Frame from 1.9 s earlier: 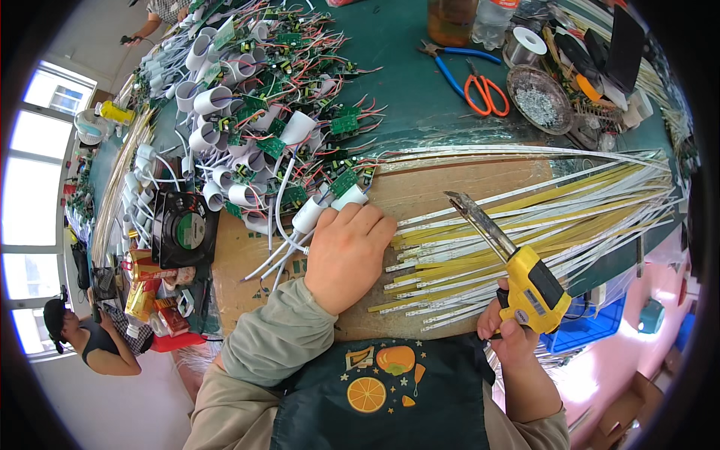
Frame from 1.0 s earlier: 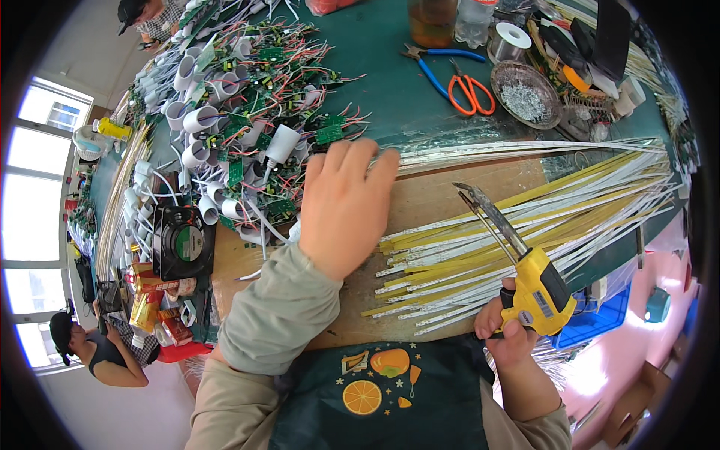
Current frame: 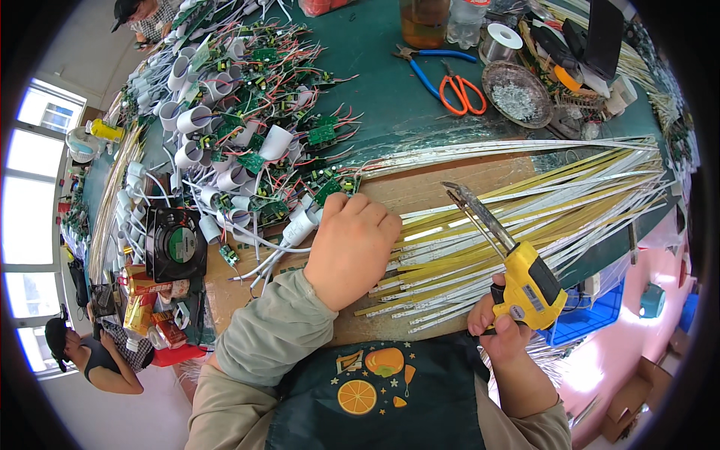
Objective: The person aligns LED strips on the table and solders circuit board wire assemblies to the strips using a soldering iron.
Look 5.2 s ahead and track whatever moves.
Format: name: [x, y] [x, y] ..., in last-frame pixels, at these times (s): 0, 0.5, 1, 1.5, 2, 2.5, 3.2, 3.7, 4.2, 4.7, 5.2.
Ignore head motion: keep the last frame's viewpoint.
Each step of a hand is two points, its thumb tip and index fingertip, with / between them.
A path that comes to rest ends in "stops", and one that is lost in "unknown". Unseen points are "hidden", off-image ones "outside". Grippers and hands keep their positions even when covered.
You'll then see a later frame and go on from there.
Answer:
left hand: [390, 239]/[391, 231] [384, 240]/[386, 231] [378, 234]/[393, 218] [389, 215]/[397, 201] [390, 230]/[396, 221] [389, 230]/[393, 222] [382, 231]/[386, 226] [378, 220]/[393, 213] [378, 222]/[396, 196] [393, 205]/[392, 197] [378, 240]/[382, 229]

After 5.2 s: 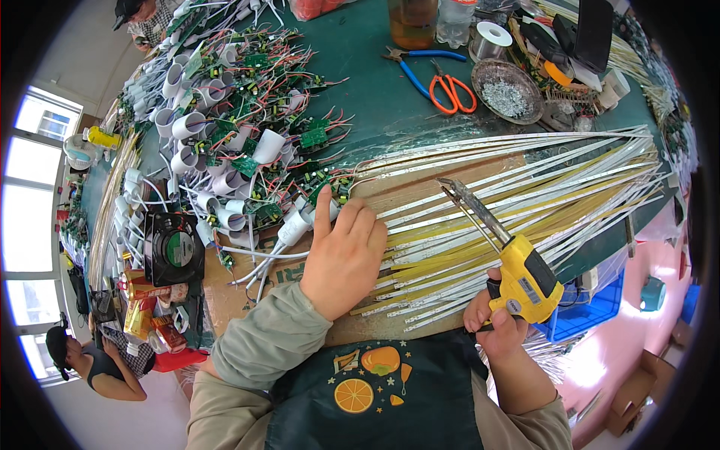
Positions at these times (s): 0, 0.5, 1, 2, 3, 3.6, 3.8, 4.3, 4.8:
white cap with circuit board and wires: hidden [343, 237] [343, 235] [342, 232] hidden [340, 225] [339, 224] [338, 224] hidden
left hand: [373, 240]/[377, 229] [342, 254]/[358, 236] [350, 249]/[364, 228] [231, 274]/[232, 261] [355, 238]/[360, 224] [359, 249]/[369, 234] [356, 250]/[367, 234] [351, 255]/[361, 235] [355, 232]/[366, 219]

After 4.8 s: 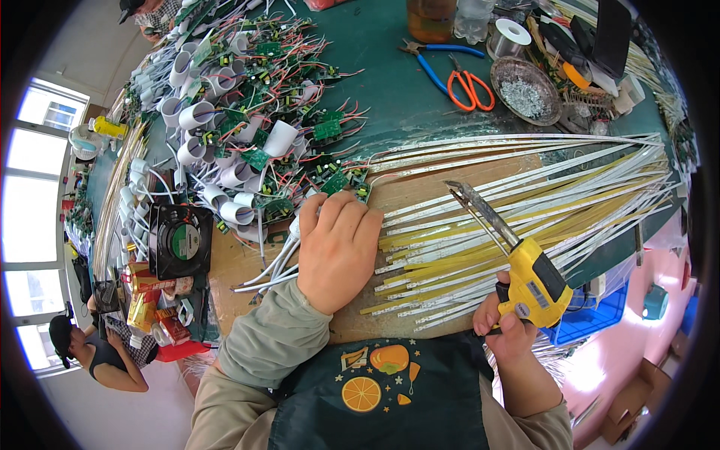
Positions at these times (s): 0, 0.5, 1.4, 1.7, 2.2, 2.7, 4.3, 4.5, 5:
yellow soldering gun: [528, 264] [509, 267] [475, 271] [468, 269] [462, 267] [476, 263] stops

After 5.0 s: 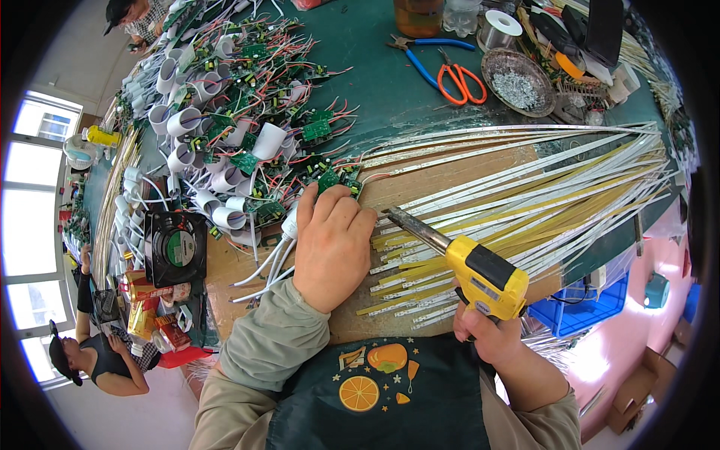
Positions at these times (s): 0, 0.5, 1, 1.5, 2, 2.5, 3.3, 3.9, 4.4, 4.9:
yellow soldering gun: [468, 259] [479, 258] [476, 258] [475, 258] [474, 258] [458, 259] [620, 171] [655, 178] [611, 207] [552, 236]
right hand: [463, 313]/[458, 282] [472, 312]/[466, 277] [469, 311]/[464, 278] [469, 311]/[464, 277] [469, 313]/[465, 279] [457, 313]/[454, 285] [598, 214]/[590, 176] [636, 218]/[631, 187] unknown

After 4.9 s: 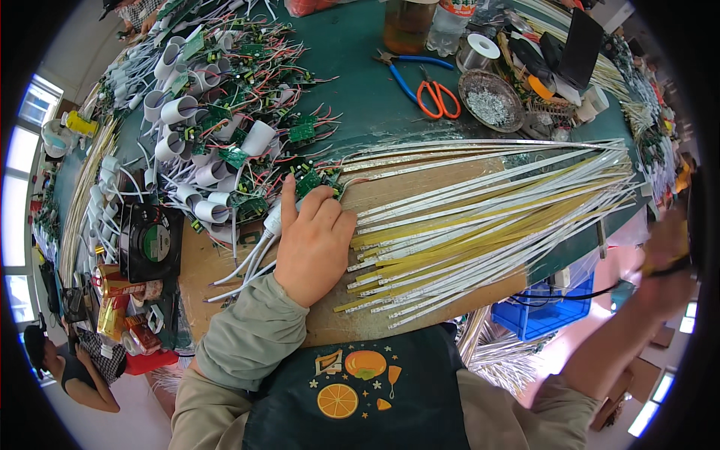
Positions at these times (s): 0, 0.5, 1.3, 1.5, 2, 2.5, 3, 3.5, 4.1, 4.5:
yellow soldering gun: [517, 236] [458, 260] [451, 259] [451, 258] [453, 258] [455, 263] [443, 264] [446, 264] [442, 260] [455, 257]
right hand: [678, 236]/[659, 190] [453, 311]/[447, 275] [446, 307]/[442, 277] [447, 305]/[442, 276] [447, 304]/[442, 276] [447, 312]/[443, 278] [436, 314]/[432, 289] [438, 313]/[434, 280] [437, 309]/[432, 285] [449, 306]/[441, 273]

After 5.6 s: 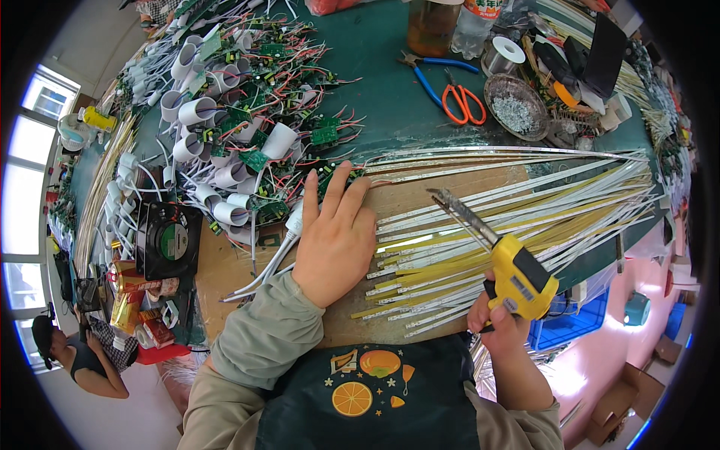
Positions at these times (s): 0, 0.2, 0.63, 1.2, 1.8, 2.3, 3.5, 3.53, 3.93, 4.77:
yellow soldering gun: [510, 259] [503, 265] [472, 280] [492, 274] [498, 273] [526, 267] [522, 268] [523, 267] [522, 268] [515, 269]
white cap with circuit board and wires: [296, 219] [296, 219] [296, 219] [296, 219] [304, 222] hidden [312, 181] stops
left hand: [368, 227]/[365, 221] [367, 227]/[366, 223] [368, 227]/[365, 222] [351, 260]/[348, 244] [328, 268]/[327, 254] [338, 184]/[333, 179] [219, 248]/[226, 238] [222, 248]/[230, 240] [198, 244]/[192, 233] [367, 239]/[368, 230]
right hand: [494, 310]/[488, 268] [484, 318]/[481, 274] [461, 333]/[459, 289] [477, 326]/[467, 285] [486, 323]/[471, 283] [506, 318]/[496, 274] [504, 315]/[494, 273] [504, 315]/[494, 272] [499, 319]/[490, 273] [495, 320]/[485, 274]

